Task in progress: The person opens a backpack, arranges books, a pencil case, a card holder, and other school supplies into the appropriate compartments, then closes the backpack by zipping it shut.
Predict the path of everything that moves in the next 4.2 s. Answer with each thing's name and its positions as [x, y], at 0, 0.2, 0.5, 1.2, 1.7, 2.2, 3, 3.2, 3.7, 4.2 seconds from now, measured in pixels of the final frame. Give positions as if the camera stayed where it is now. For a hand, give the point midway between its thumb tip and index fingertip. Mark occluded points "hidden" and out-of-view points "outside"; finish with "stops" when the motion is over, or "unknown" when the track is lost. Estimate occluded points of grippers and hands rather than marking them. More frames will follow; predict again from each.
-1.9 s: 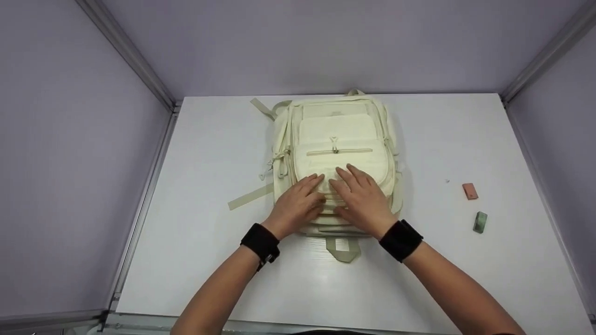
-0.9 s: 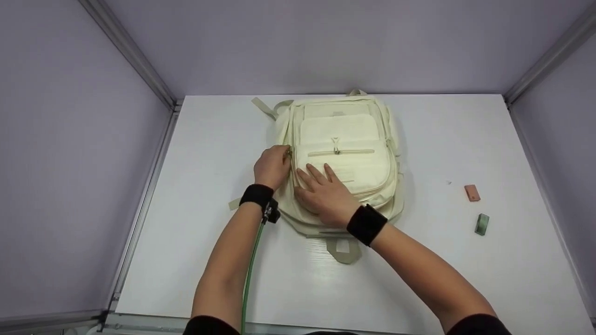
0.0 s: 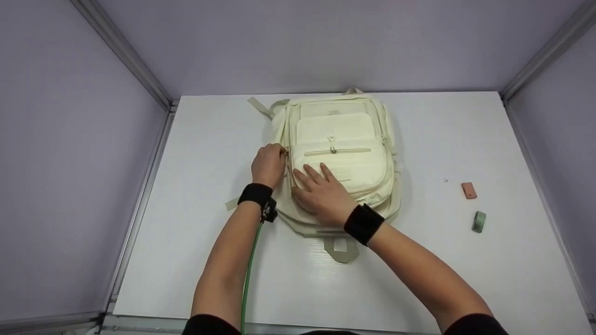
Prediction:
left hand: [287, 152] [285, 152] [285, 155] [285, 161] [286, 161] [285, 165] [287, 176] [287, 175] [287, 176] [288, 184]
right hand: [301, 196] [302, 196] [303, 195] [301, 195] [303, 202] [306, 201] [306, 201] [307, 206] [324, 212] unknown

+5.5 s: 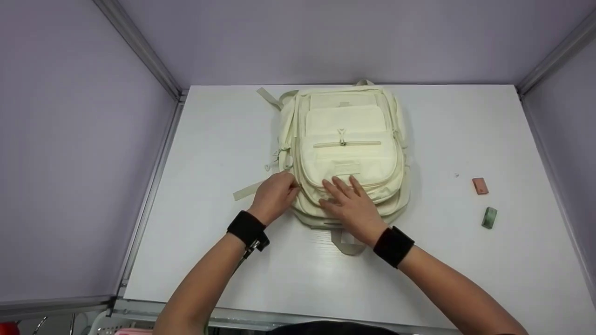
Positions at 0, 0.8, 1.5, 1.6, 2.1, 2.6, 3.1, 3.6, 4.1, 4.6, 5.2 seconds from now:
left hand: [298, 188] [298, 188] [304, 200] [306, 202] [308, 203] [308, 204] [315, 210] [325, 210] stops
right hand: [330, 203] [349, 204] [348, 204] [348, 204] [349, 205] [367, 199] [366, 201] [368, 201] [375, 200] stops

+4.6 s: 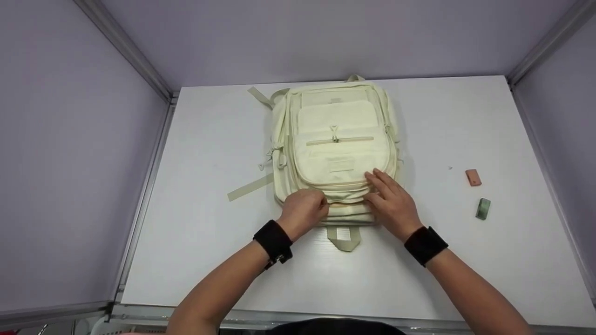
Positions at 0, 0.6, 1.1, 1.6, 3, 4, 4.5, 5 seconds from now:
left hand: [320, 207] [321, 210] [321, 210] [345, 208] [340, 200] [370, 193] [372, 194] [366, 189]
right hand: [367, 196] [367, 196] [367, 197] [368, 198] [361, 201] [376, 197] [378, 197] [390, 190]

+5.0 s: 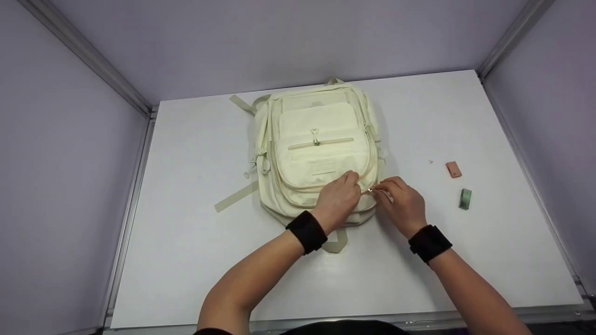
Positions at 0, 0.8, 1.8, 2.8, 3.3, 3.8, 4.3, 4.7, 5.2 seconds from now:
left hand: [351, 189] [366, 183] [369, 180] [375, 165] stops
right hand: [374, 188] [380, 183] [384, 171] [384, 161] [384, 154] [380, 140] [376, 128] [373, 123] [376, 127]

